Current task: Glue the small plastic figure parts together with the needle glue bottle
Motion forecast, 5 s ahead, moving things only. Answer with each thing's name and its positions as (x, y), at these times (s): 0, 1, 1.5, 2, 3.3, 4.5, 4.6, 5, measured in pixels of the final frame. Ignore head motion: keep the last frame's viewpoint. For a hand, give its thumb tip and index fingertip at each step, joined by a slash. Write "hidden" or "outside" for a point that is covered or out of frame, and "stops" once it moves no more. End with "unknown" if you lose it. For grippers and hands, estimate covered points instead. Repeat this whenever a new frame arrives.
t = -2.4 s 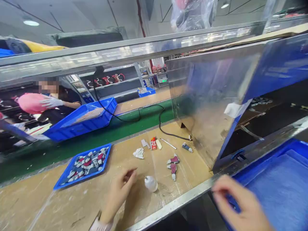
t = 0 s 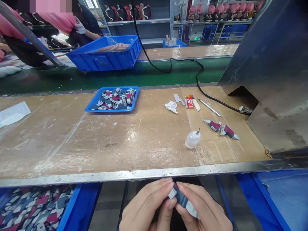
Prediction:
translucent needle glue bottle: (193, 139) (203, 145) (204, 148) hidden (198, 153) (193, 153) (191, 153) (188, 153)
maroon, grey and white figure part: (182, 198) (155, 142) (157, 146) (158, 149) (159, 156) (165, 150) (165, 149) (163, 149)
right hand: (180, 200)/(176, 187) (198, 151)/(205, 142) (214, 144)/(202, 143) unknown

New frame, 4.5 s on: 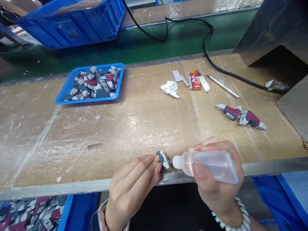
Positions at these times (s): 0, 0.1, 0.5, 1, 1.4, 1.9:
translucent needle glue bottle: (208, 166) (205, 166) (201, 167) (196, 170) (214, 143) (210, 134)
maroon, grey and white figure part: (162, 159) (162, 158) (160, 159) (158, 160) (160, 164) (158, 167)
left hand: (157, 166)/(158, 169) (156, 165)/(159, 167) (154, 163)/(159, 164) (153, 162)/(158, 165) (153, 169)/(160, 167) (157, 177)/(160, 163)
right hand: (186, 165)/(202, 156) (184, 166)/(200, 156) (181, 166)/(196, 159) (174, 170)/(189, 159) (212, 146)/(218, 137) (211, 147)/(220, 129)

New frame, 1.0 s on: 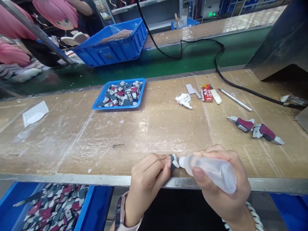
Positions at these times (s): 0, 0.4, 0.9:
translucent needle glue bottle: (210, 171) (226, 151) (222, 143)
left hand: (169, 163)/(174, 166) (169, 169)/(175, 168) (173, 176)/(176, 164)
right hand: (189, 170)/(203, 160) (224, 153)/(230, 146) (223, 155)/(233, 139)

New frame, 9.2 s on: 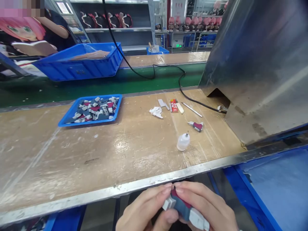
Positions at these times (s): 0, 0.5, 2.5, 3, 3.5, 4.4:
translucent needle glue bottle: (183, 142) (183, 142) hidden hidden hidden (179, 157)
maroon, grey and white figure part: (184, 208) (166, 191) (145, 166) (145, 166) (145, 167) (151, 166)
right hand: (180, 214)/(174, 196) (166, 196)/(160, 182) unknown

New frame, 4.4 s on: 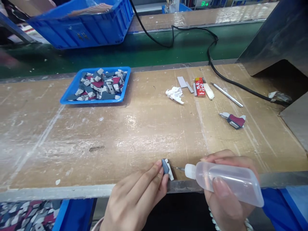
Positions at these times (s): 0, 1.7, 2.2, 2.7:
translucent needle glue bottle: (225, 181) outside (228, 139) (224, 151)
maroon, grey and white figure part: (167, 169) (163, 166) (162, 170) outside
left hand: (162, 176)/(165, 178) (156, 169)/(158, 180) (155, 184)/(160, 172) outside
right hand: (210, 176)/(220, 167) (211, 214)/(250, 213) (237, 148)/(232, 133) (210, 162)/(227, 140)

